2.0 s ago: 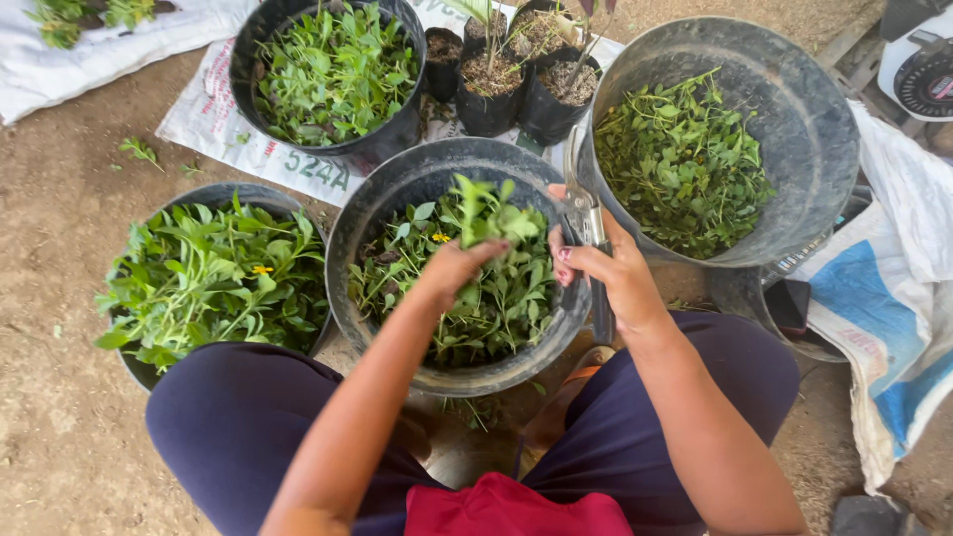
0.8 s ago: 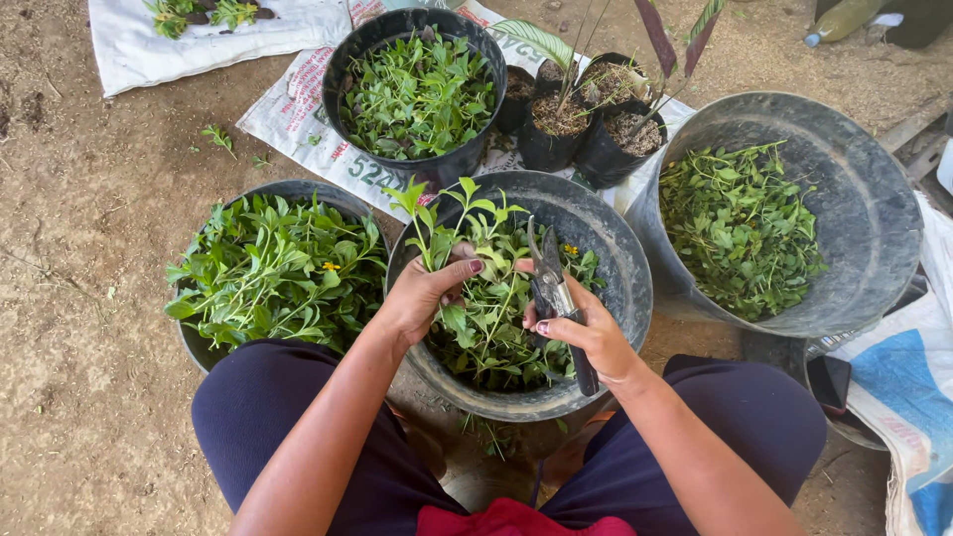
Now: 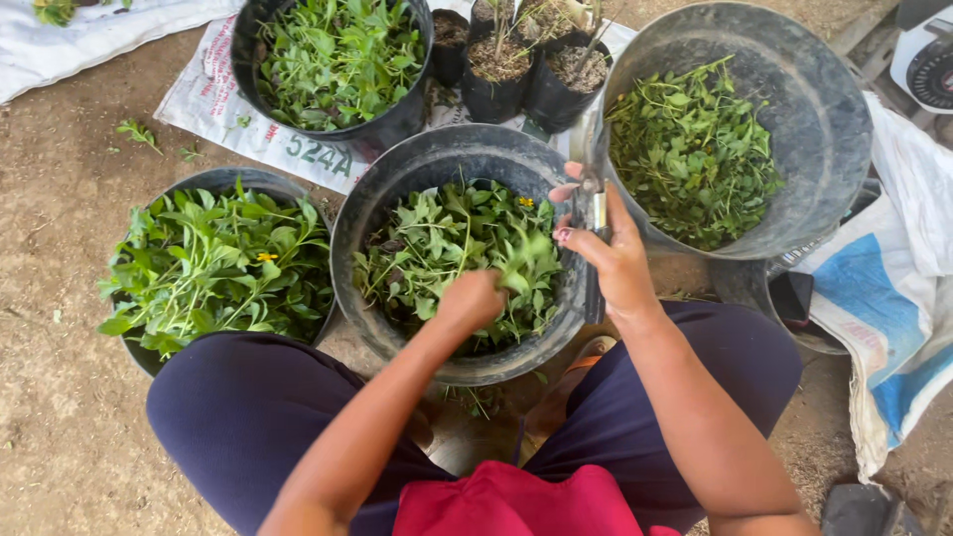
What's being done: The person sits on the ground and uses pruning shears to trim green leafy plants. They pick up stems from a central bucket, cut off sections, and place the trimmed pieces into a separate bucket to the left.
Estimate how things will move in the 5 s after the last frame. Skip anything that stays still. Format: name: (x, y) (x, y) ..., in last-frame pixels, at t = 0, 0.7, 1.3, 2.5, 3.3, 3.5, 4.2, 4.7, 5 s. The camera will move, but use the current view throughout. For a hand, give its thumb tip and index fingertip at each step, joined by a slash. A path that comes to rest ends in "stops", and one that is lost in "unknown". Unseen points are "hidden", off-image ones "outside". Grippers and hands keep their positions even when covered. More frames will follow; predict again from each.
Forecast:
pruning shears: (594, 216) (560, 256) (571, 236) (502, 290) (559, 242) (581, 232) (560, 248) (509, 277) (514, 271)
bunch of green leafy cuttings: (521, 265) (469, 215) (508, 246) (391, 192) (385, 195) (499, 227) (489, 221) (416, 221) (378, 202)
left hand: (509, 299)/(502, 295) (480, 254)/(465, 257) (519, 292)/(493, 287) (432, 221)/(413, 236) (417, 226)/(410, 235) (506, 262)/(507, 272) (519, 266)/(500, 267) (408, 262)/(400, 261) (405, 232)/(414, 239)
right hand: (563, 234)/(575, 167) (538, 291)/(532, 213) (553, 270)/(557, 200) (513, 317)/(493, 264) (551, 282)/(554, 227) (569, 265)/(577, 200) (548, 284)/(549, 222) (495, 304)/(483, 255) (500, 298)/(488, 248)

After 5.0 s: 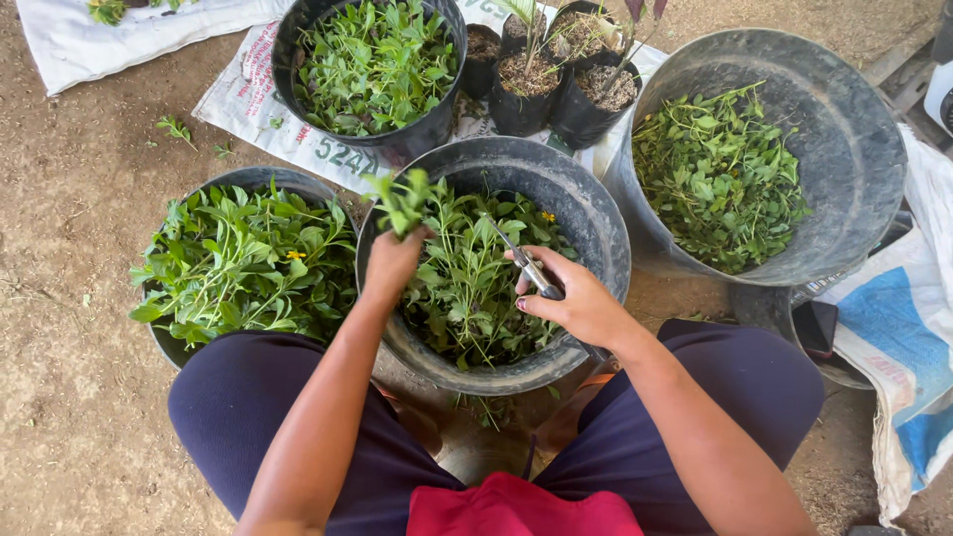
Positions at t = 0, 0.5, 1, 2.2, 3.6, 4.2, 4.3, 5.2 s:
pruning shears: (536, 278) (534, 280) (508, 298) (521, 294) (538, 277) (509, 299) (509, 301) (531, 279)
bunch of green leafy cuttings: (404, 204) (428, 191) (415, 199) (418, 208) (464, 240) (445, 212) (447, 211) (398, 191)
left hand: (428, 235)/(436, 242) (447, 233)/(437, 233) (462, 230)/(437, 246) (439, 238)/(426, 244) (479, 287)/(459, 283) (477, 253)/(465, 255) (477, 252)/(464, 257) (441, 224)/(433, 222)
right hand: (521, 304)/(511, 255) (525, 316)/(515, 265) (514, 327)/(505, 276) (528, 323)/(519, 276) (538, 305)/(537, 261) (496, 331)/(474, 279) (495, 336)/(475, 282) (528, 317)/(521, 263)

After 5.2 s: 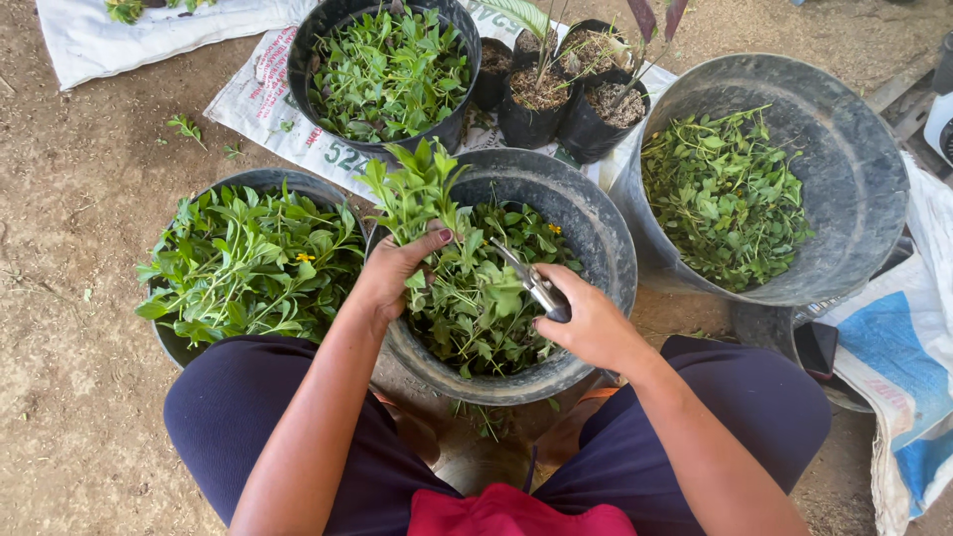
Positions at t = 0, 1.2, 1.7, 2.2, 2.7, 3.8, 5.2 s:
pruning shears: (541, 290) (553, 281) (547, 291) (547, 290) (544, 285) (558, 290) (560, 286)
bunch of green leafy cuttings: (415, 198) (473, 265) (490, 294) (423, 216) (269, 244) (260, 260) hidden
left hand: (453, 233)/(445, 230) (482, 318)/(452, 303) (475, 339)/(455, 325) (428, 258)/(419, 260) (304, 314)/(266, 258) (481, 308)/(464, 306) (454, 314)/(435, 307)
right hand: (536, 328)/(530, 274) (550, 313)/(554, 267) (544, 320)/(545, 271) (540, 326)/(540, 270) (534, 318)/(540, 266) (550, 320)/(549, 262) (555, 315)/(556, 265)

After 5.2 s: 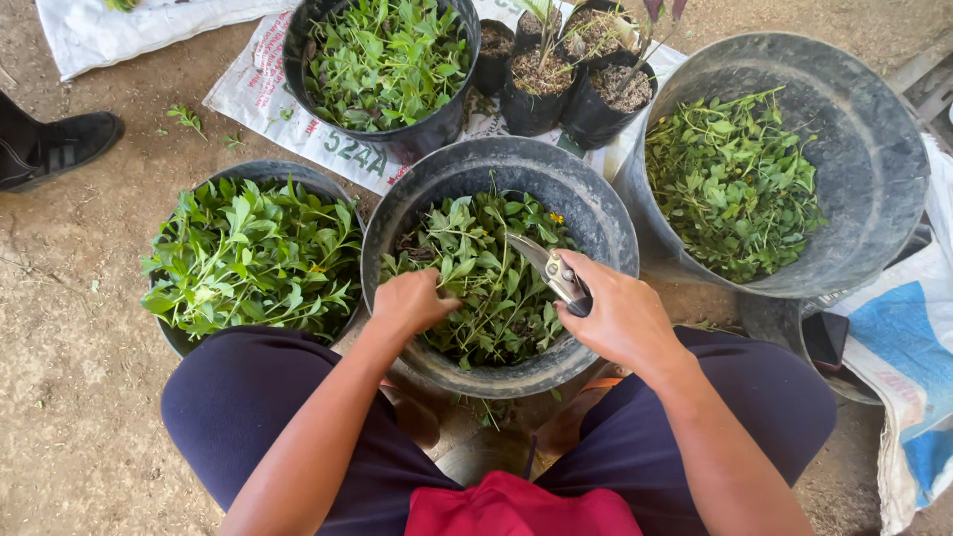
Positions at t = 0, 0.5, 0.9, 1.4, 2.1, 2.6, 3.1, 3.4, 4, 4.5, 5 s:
pruning shears: (561, 278) (546, 305) (535, 303) (526, 336) (585, 269) (584, 260) (563, 290) (530, 306) (524, 301) (544, 279) (558, 277)
bunch of green leafy cuttings: (459, 268) (464, 258) (445, 226) (406, 183) (418, 192) (515, 225) (449, 178) (429, 192) (420, 192) (401, 186) (484, 257)
left hand: (456, 305)/(438, 297) (469, 291)/(457, 289) (451, 255)/(454, 253) (418, 209)/(439, 208) (431, 221)/(443, 219) (518, 252)/(505, 256) (460, 225)/(462, 220) (456, 221)/(455, 215) (453, 220)/(455, 214) (427, 227)/(425, 221) (484, 284)/(477, 281)
right hand: (557, 308)/(558, 256) (531, 342)/(511, 275) (521, 335)/(504, 282) (521, 369)/(488, 314) (571, 309)/(559, 238) (570, 300)/(577, 234) (560, 325)/(543, 259) (538, 334)/(521, 279) (532, 332)/(522, 278) (556, 306)/(544, 261) (557, 306)/(555, 255)

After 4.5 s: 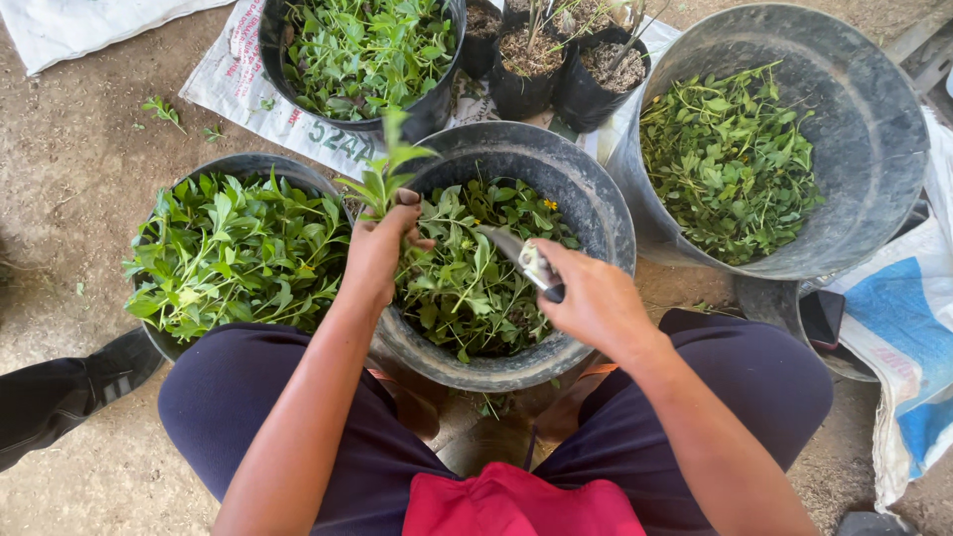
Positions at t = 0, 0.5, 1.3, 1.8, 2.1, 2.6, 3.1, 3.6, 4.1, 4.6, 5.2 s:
pruning shears: (535, 268) (548, 266) (507, 304) (602, 240) (592, 247) (577, 258) (559, 264) (555, 265) (557, 252) (520, 312) (575, 274)
bunch of green leafy cuttings: (384, 176) (475, 246) (448, 218) (505, 220) (523, 255) (444, 204) (442, 231) (450, 233) (457, 238) (417, 210) (205, 191)
left hand: (413, 218)/(410, 212) (475, 274)/(467, 270) (472, 244)/(462, 236) (521, 253)/(512, 244) (504, 263)/(513, 256) (475, 227)/(471, 219) (470, 261)/(460, 244) (476, 262)/(470, 245) (480, 265)/(474, 251) (449, 237)/(435, 225) (213, 231)/(199, 193)
right hand: (547, 296)/(534, 250) (549, 295)/(545, 243) (517, 333)/(498, 279) (591, 269)/(596, 207) (581, 276)/(586, 218) (561, 293)/(557, 229) (545, 307)/(547, 242) (540, 294)/(533, 246) (544, 284)/(539, 231) (527, 340)/(514, 288) (575, 306)/(567, 249)

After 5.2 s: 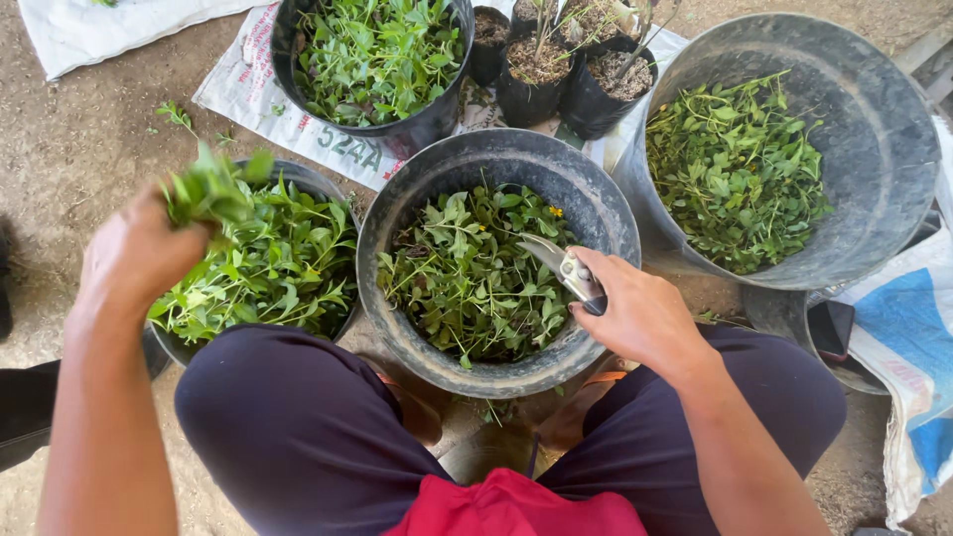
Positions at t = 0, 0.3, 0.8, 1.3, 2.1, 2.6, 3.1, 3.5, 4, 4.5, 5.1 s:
pruning shears: (578, 277) (576, 271) (605, 257) (611, 250) (609, 248) (598, 254) (557, 289) (514, 299) (539, 317) (573, 273) (532, 290)
bunch of green leafy cuttings: (213, 191) (270, 237) (250, 230) hidden hidden hidden hidden hidden hidden hidden hidden
pile of untrimmed leafy stems: (479, 274) (479, 274) (479, 274) (468, 259) (475, 253) (489, 264) stops
small bunch of leafy sprigs: hidden hidden hidden hidden hidden (485, 216) (469, 172) (447, 182) (456, 194) (482, 187) (430, 181)
left hand: (220, 229)/(207, 192) (302, 290)/(271, 242) (423, 231)/(399, 208) (478, 266)/(477, 234) (436, 259)/(422, 237) (490, 252)/(463, 233) (460, 203)/(464, 195) (455, 209)/(460, 202) (459, 229)/(464, 232) (493, 213)/(478, 215) (474, 215)/(458, 211)
right hand: (577, 309)/(570, 252) (573, 305)/(573, 249) (596, 292)/(600, 230) (602, 289)/(607, 222) (598, 284)/(603, 216) (590, 289)/(592, 222) (552, 321)/(543, 257) (513, 335)/(507, 273) (558, 345)/(541, 304) (576, 303)/(571, 252) (533, 322)/(532, 267)

